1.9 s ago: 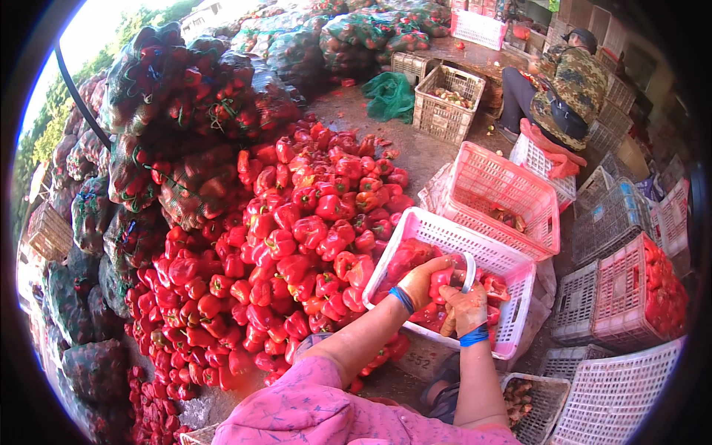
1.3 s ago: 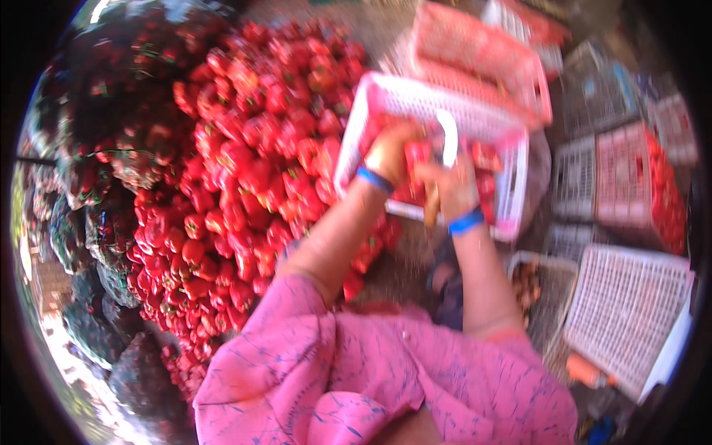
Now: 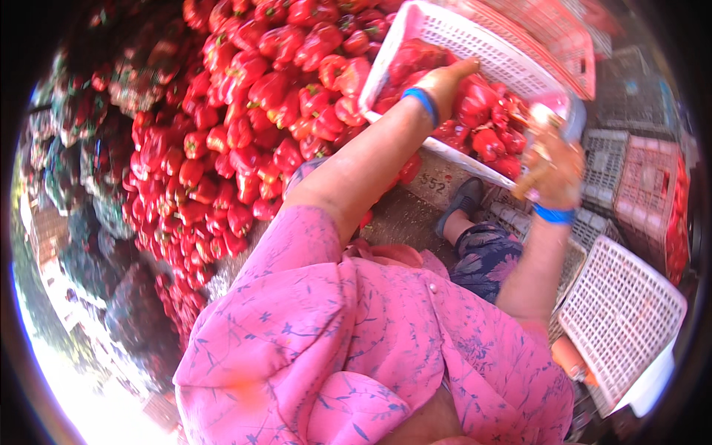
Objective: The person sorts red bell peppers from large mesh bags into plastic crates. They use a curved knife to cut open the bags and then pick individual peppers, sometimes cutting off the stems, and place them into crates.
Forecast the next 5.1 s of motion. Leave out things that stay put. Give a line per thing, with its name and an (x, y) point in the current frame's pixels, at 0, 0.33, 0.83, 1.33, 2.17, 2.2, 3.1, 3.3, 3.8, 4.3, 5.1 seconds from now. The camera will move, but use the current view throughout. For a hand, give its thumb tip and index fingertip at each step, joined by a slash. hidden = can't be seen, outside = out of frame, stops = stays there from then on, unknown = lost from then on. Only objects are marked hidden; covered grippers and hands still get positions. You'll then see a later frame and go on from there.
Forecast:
curved knife with wooden handle: (553, 154) (560, 299) (575, 235) (493, 140) (463, 97) (467, 100) (495, 101) (487, 108) (542, 105) (503, 119) (545, 156)
red bell pepper: hidden hidden hidden hidden (431, 66) (436, 68) (472, 87) (462, 87) (455, 69) (487, 93) (421, 49)
left hand: (461, 58)/(475, 70) (320, 50)/(323, 54) (254, 149)/(241, 165) (258, 143)/(252, 143) (430, 83)/(427, 50) (435, 84)/(429, 49) (458, 68)/(473, 67) (452, 74)/(473, 67) (466, 74)/(470, 63) (487, 120)/(487, 75) (426, 61)/(428, 45)
right hand: (548, 137)/(541, 125) (564, 265)/(567, 271) (582, 210)/(584, 208) (484, 115)/(484, 112) (448, 98)/(440, 114) (446, 104)/(440, 119) (460, 98)/(468, 71) (458, 100)/(466, 83) (514, 74)/(511, 87) (486, 93)/(473, 106) (539, 138)/(534, 131)

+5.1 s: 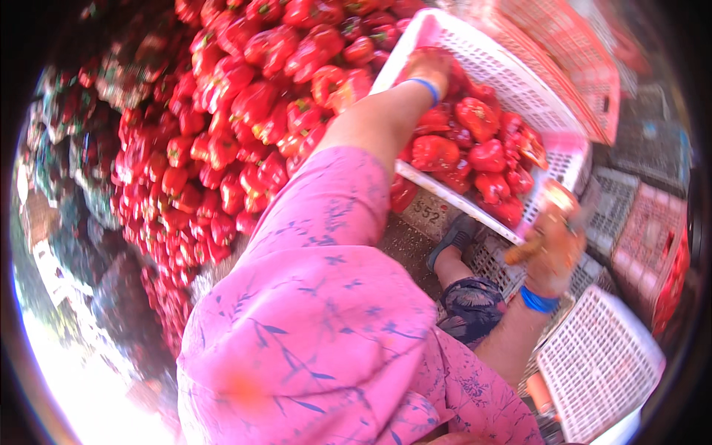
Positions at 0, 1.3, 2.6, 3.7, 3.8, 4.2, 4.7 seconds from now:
curved knife with wooden handle: (556, 228) (496, 212) (493, 146) (486, 160) (453, 175) (522, 178) (539, 179)
red bell pepper: hidden (245, 67) (460, 96) (490, 120) (490, 86) (506, 129) (476, 130)
left hand: (441, 79)/(445, 61) (263, 71)/(239, 89) (456, 114)/(442, 60) (490, 134)/(492, 90) (492, 107)/(478, 64) (509, 147)/(505, 91) (484, 119)/(497, 104)
right hand: (555, 207)/(551, 194) (505, 182)/(503, 171) (462, 128)/(485, 93) (453, 154)/(455, 163) (443, 163)/(447, 169) (523, 151)/(503, 139) (536, 179)/(519, 163)

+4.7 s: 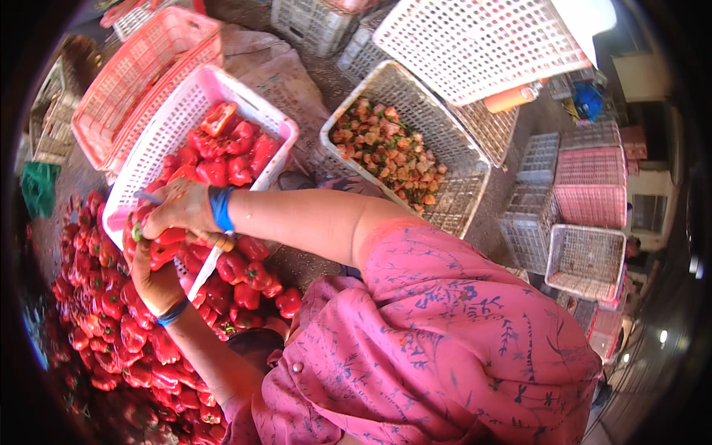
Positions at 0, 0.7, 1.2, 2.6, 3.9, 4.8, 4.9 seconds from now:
curved knife with wooden handle: (161, 206) (212, 141) (169, 194) (178, 188) (233, 197) (160, 232) (158, 226)
red bell pepper: (154, 237) (131, 244) (156, 212) (158, 205) hidden hidden hidden
left hand: (140, 241)/(138, 213) (107, 270)/(111, 232) (138, 225)/(140, 208) (139, 219)/(148, 200) (170, 337)/(156, 336) (122, 278)/(121, 249) (131, 266)/(128, 244)
right hand: (151, 226)/(155, 223) (164, 117)/(182, 111) (147, 219)/(161, 203) (158, 197)/(161, 196) (196, 184)/(199, 188) (149, 247)/(164, 242) (147, 238)/(162, 231)

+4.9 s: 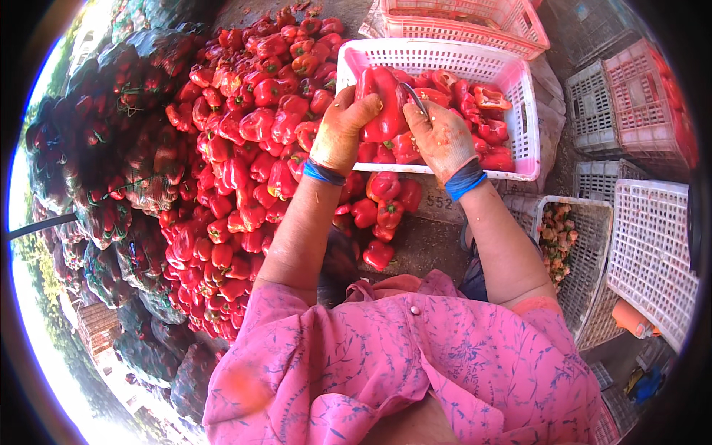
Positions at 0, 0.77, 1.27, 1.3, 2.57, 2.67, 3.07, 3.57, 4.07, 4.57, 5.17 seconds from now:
curved knife with wooden handle: (423, 111) (410, 137) (432, 114) (431, 115) (482, 114) (465, 120) (421, 141) (449, 133) (481, 129) (425, 124) (444, 127)
large red bell pepper: (382, 103) (379, 96) (392, 95) (397, 97) (415, 111) (403, 110) (401, 137) (408, 124) (458, 75) (411, 113) (403, 110)
left hand: (375, 101)/(378, 86) (378, 98)/(369, 81) (367, 88)/(382, 80) (371, 90)/(385, 82) (401, 99)/(406, 100) (392, 96)/(398, 99) (400, 109)/(407, 114) (395, 99)/(405, 100) (384, 118)/(370, 110) (406, 85)/(432, 97) (398, 111)/(397, 111)
right hand: (410, 105)/(415, 115) (392, 146)/(401, 151) (408, 106)/(411, 98) (404, 110)/(409, 102) (450, 104)/(449, 91) (437, 127)/(434, 101) (430, 149)/(409, 121) (423, 123)/(426, 100) (487, 80)/(470, 89) (415, 122)/(418, 103) (450, 88)/(434, 101)

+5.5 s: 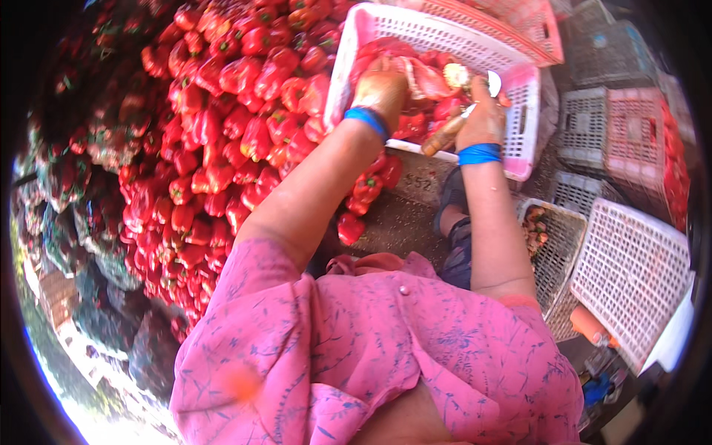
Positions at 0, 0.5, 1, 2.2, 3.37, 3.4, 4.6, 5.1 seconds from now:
curved knife with wooden handle: (469, 111) (522, 114) hidden (413, 82) (456, 94) (456, 94) (492, 101) (461, 91)
red bell pepper: hidden hidden hidden (357, 64) (421, 93) (421, 93) (409, 82) (430, 91)
left hand: (408, 100)/(401, 79) (385, 109)/(385, 96) (293, 78)/(281, 71) (368, 65)/(350, 47) (400, 65)/(426, 76) (401, 65)/(425, 76) (378, 49)/(415, 57) (416, 55)/(440, 69)
right hand: (485, 75)/(471, 79) (530, 85)/(525, 83) (572, 240)/(570, 251) (399, 90)/(404, 96) (433, 80)/(430, 94) (433, 79)/(430, 91) (473, 87)/(467, 83) (451, 93)/(467, 64)

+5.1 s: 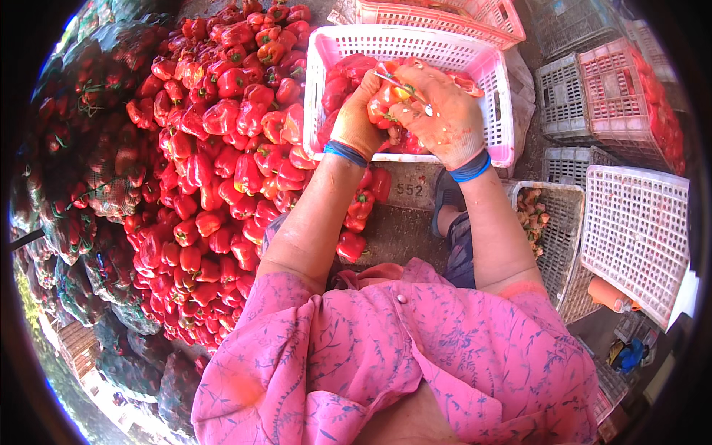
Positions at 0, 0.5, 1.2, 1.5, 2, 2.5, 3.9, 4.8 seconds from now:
curved knife with wooden handle: (414, 96) (416, 93) (400, 100) (406, 99) (386, 140) (567, 152) (405, 131) (377, 114)
red bell pepper: (389, 102) (395, 104) (389, 104) (387, 86) (367, 88) (362, 110) hidden hidden
red bell pepper: hidden hidden hidden hidden hidden hidden (199, 155) (347, 80)
left hand: (369, 72)/(395, 79) (375, 72)/(404, 86) (366, 76)/(382, 75) (367, 67)/(378, 76) (351, 57)/(366, 58) (375, 100)/(358, 101) (213, 157)/(202, 162) (334, 70)/(338, 69)
right hand: (405, 100)/(414, 68) (395, 115)/(395, 85) (379, 121)/(390, 102) (380, 114)/(388, 96) (375, 150)/(372, 127) (549, 141)/(549, 133) (389, 123)/(389, 125) (377, 133)/(382, 134)

